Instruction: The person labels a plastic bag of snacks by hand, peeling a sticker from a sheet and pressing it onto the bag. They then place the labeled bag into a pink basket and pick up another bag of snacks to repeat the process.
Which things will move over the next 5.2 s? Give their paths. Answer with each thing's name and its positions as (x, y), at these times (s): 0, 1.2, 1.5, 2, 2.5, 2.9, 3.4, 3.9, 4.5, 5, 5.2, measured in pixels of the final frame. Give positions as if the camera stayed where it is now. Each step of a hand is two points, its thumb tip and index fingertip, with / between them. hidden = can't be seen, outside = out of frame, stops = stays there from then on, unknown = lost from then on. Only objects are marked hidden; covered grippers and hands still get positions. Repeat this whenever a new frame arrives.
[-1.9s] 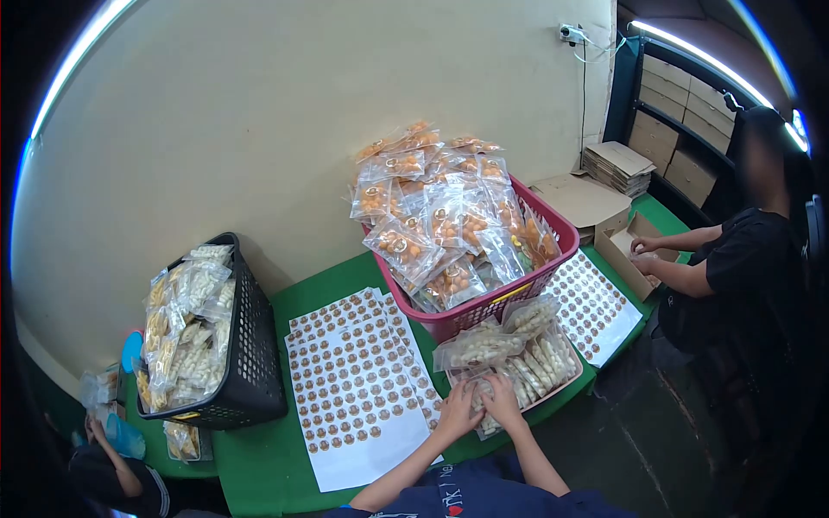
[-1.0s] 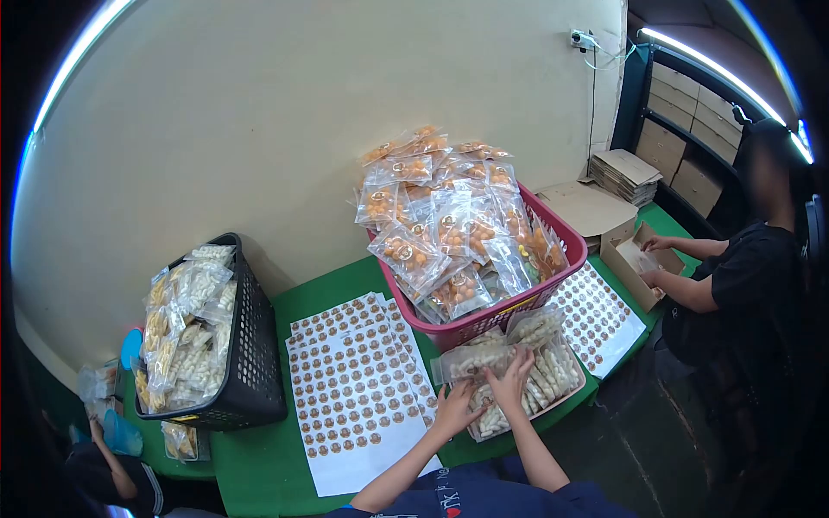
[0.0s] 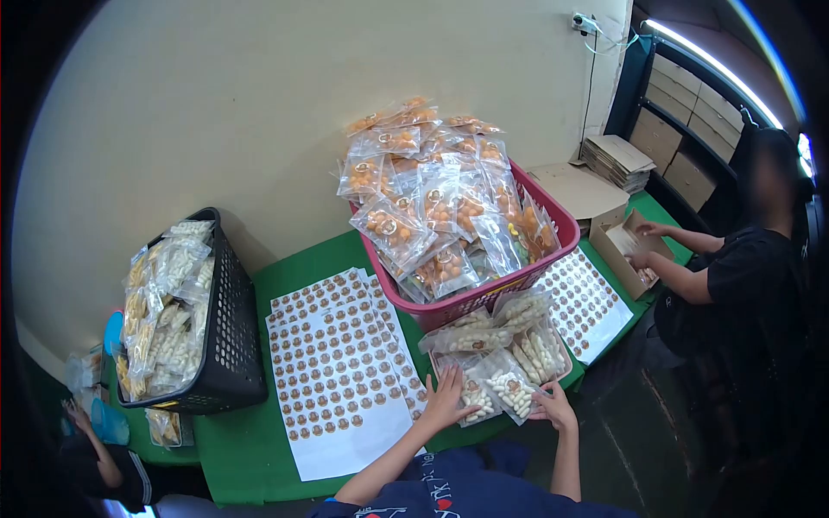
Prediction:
clear labeled bag of white snacks: (509, 386) (485, 385) stops
left hand: (480, 407)/(458, 369) (477, 403)/(464, 373) (475, 407)/(461, 378) (477, 402)/(461, 370) (479, 407)/(464, 373) (479, 406)/(464, 373) (478, 407)/(463, 377) (478, 405)/(462, 372) (420, 396)/(405, 374) (270, 440)/(265, 435) (233, 446)/(231, 440)
right hand: (534, 393)/(541, 390) (479, 394)/(482, 372) (478, 399)/(482, 378) (484, 360)/(488, 345) (481, 350)/(485, 330) (475, 337)/(469, 334) (460, 357)/(459, 333) (459, 364)/(468, 335) (457, 379)/(460, 365) (353, 403)/(352, 402) (288, 387)/(287, 387)

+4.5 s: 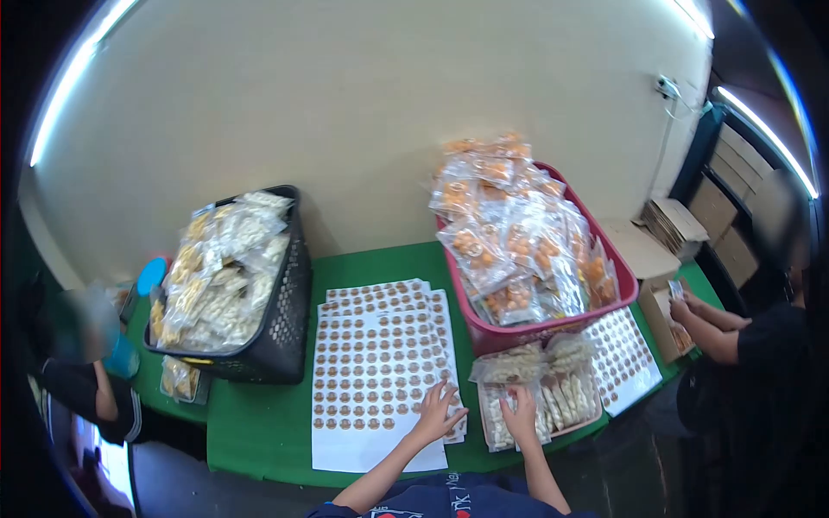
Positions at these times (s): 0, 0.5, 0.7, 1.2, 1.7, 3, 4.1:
clear bag of white snack sticks: hidden hidden hidden (210, 294) (244, 298) (265, 432) (267, 441)
left hand: (465, 412)/(455, 389) (301, 423)/(296, 416) (259, 419)/(258, 412) (203, 432)/(201, 426) (204, 429)/(204, 424) (271, 447)/(270, 432) (270, 449)/(268, 439)
right hand: (504, 402)/(510, 390) (400, 405)/(399, 404) (341, 376)/(340, 376) (213, 298)/(218, 292) (249, 314)/(252, 306) (365, 436)/(372, 426) (391, 433)/(389, 419)

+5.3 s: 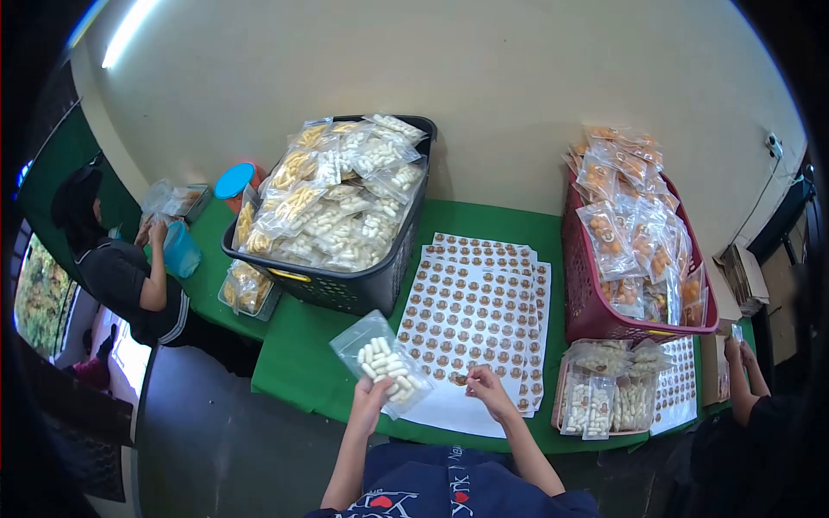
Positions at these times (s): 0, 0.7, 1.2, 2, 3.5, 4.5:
clear bag of white snack sticks: (382, 365) (398, 340) (383, 333) (369, 351) (386, 343) (390, 324)
round brown sticker: (461, 379) (382, 334) (362, 328) (342, 348) (364, 344) (377, 326)
left hand: (388, 379)/(389, 364) (382, 347)/(390, 336) (369, 339)/(379, 335) (358, 357)/(369, 347) (377, 344)/(387, 336) (384, 328)/(390, 321)
right hand: (467, 380)/(468, 378) (401, 343)/(414, 322) (388, 338)/(404, 322) (369, 358)/(388, 348) (388, 349)/(399, 336) (392, 331)/(400, 326)

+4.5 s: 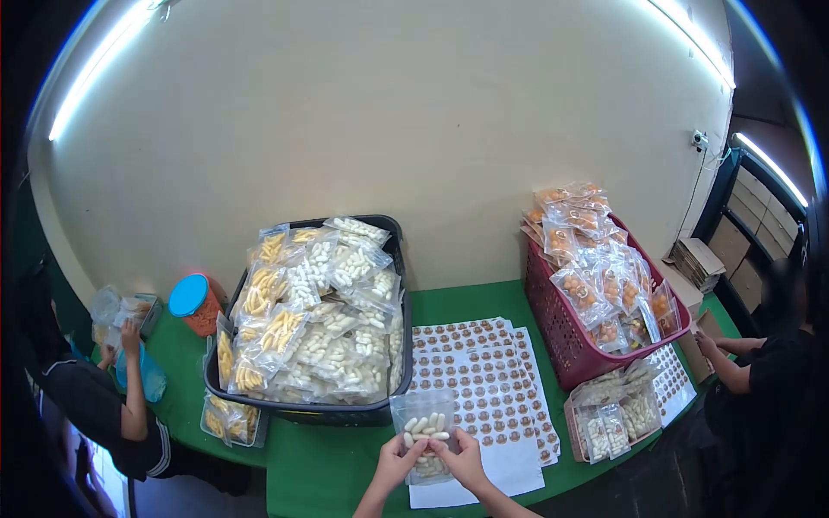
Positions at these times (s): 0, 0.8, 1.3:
clear bag of white snack sticks: (426, 436) (381, 443) (384, 448)
round brown sticker: (429, 447) (384, 453) (386, 459)
left hand: (424, 442)/(423, 433) (376, 455)/(374, 446) (378, 462)/(380, 458)
right hand: (432, 443)/(435, 435) (384, 452)/(388, 446) (387, 462)/(390, 452)

